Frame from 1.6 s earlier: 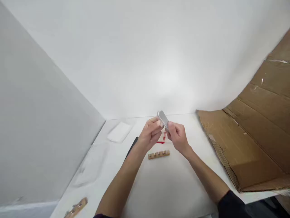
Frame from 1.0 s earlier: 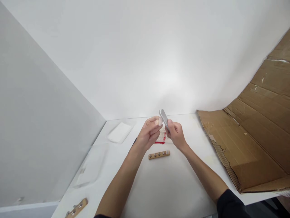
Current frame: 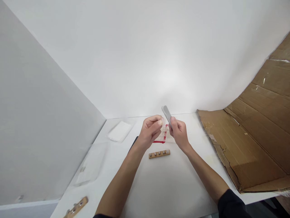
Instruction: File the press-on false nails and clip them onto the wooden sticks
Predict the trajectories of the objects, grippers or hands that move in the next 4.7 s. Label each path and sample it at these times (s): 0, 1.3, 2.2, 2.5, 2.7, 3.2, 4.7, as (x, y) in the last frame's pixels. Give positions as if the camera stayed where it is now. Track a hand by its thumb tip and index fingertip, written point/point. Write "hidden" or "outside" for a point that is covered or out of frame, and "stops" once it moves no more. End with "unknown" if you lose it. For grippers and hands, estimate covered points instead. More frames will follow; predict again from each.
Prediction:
grey nail buffer: (168, 117) (176, 117) (166, 118) (168, 117) (167, 117) (173, 117) (167, 120)
right hand: (172, 118)/(175, 134) (178, 114)/(180, 130) (171, 118)/(177, 131) (171, 117)/(177, 131) (171, 117)/(176, 131) (175, 115)/(178, 133) (171, 119)/(176, 136)

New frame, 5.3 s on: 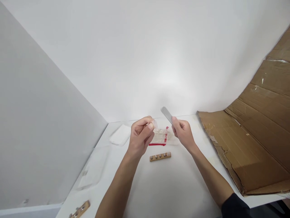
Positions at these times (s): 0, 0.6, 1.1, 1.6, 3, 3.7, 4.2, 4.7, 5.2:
grey nail buffer: (169, 116) (164, 120) (165, 123) (170, 117) (165, 126) (168, 122) (165, 124) (169, 124) (173, 116)
translucent false nail tip: (155, 124) (160, 126) (163, 128) (161, 128) (164, 132) (162, 128) (163, 129) (161, 128) (160, 128)
left hand: (154, 122)/(154, 129) (160, 125)/(160, 131) (163, 126)/(162, 133) (160, 127)/(161, 133) (164, 131)/(164, 138) (162, 127)/(161, 133) (161, 128)/(162, 133) (160, 127)/(161, 132) (158, 127)/(160, 133)
right hand: (172, 117)/(179, 133) (170, 122)/(177, 138) (167, 123)/(176, 138) (173, 119)/(181, 135) (171, 126)/(182, 140) (172, 121)/(180, 137) (167, 122)/(177, 140) (171, 122)/(178, 142) (175, 117)/(185, 131)

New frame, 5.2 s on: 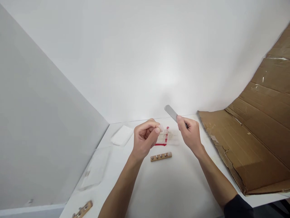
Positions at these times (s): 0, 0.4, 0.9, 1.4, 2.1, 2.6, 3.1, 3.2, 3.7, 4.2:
grey nail buffer: (174, 115) (165, 125) (164, 127) (169, 122) (163, 130) (162, 125) (166, 122) stops
translucent false nail tip: (161, 128) (165, 130) (161, 130) (159, 131) (156, 126) (154, 123) (162, 124) (159, 123) (159, 123) (160, 125)
left hand: (159, 126)/(161, 133) (164, 129)/(165, 134) (160, 130)/(161, 135) (158, 131)/(161, 136) (158, 126)/(157, 135) (157, 122)/(158, 129) (161, 123)/(162, 126) (159, 122)/(161, 125) (159, 123)/(160, 128) (159, 124)/(161, 128)
right hand: (176, 117)/(186, 131) (170, 124)/(182, 139) (168, 124)/(180, 140) (175, 123)/(184, 139) (170, 128)/(182, 142) (169, 125)/(177, 141) (170, 124)/(177, 140) stops

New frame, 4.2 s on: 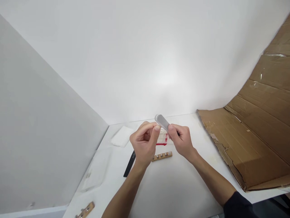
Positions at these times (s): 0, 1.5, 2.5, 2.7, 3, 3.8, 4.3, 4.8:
grey nail buffer: (164, 124) (178, 119) (182, 117) (179, 120) (177, 121) (176, 123) (174, 124) (172, 121)
translucent false nail tip: (159, 125) (160, 124) (165, 125) (167, 125) (168, 125) (164, 126) (166, 126) (163, 133)
left hand: (158, 125)/(160, 128) (160, 122)/(160, 130) (164, 122)/(166, 128) (168, 123)/(167, 129) (168, 124)/(167, 129) (164, 121)/(164, 130) (167, 122)/(167, 132) (167, 142)/(161, 131)
right hand: (167, 125)/(176, 138) (179, 123)/(170, 130) (165, 127)/(172, 122) (166, 126)/(172, 123) (166, 127)/(171, 124) (165, 130)/(166, 127) (165, 132)/(166, 126) (161, 136)/(163, 131)

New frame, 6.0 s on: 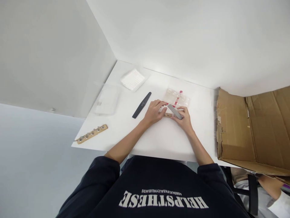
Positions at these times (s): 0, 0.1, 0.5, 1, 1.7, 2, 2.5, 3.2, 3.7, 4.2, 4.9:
grey nail buffer: (175, 111) (175, 111) (175, 113) (176, 113) (175, 113) (185, 110) (180, 113) (176, 112) stops
left hand: (166, 107)/(167, 106) (166, 108)/(167, 107) (166, 108)/(167, 107) (167, 109)/(168, 109) (168, 110)/(167, 110) (167, 109)/(167, 109) (169, 117)/(169, 115) stops
right hand: (171, 116)/(173, 115) (171, 116)/(173, 115) (170, 117)/(172, 115) (171, 118)/(173, 113) (172, 117)/(172, 115) (177, 117)/(179, 108) (174, 119)/(175, 112) (172, 117)/(172, 114) stops

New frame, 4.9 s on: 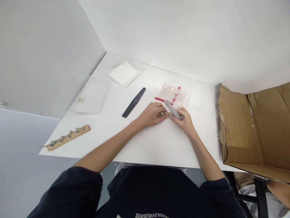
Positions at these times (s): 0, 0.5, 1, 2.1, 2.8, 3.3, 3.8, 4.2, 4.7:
grey nail buffer: (174, 110) (178, 108) (180, 106) (179, 106) (177, 108) stops
right hand: (170, 116)/(170, 113) (173, 115)/(174, 105) (175, 113)/(173, 109) (174, 113)/(173, 111) (171, 116)/(171, 110) stops

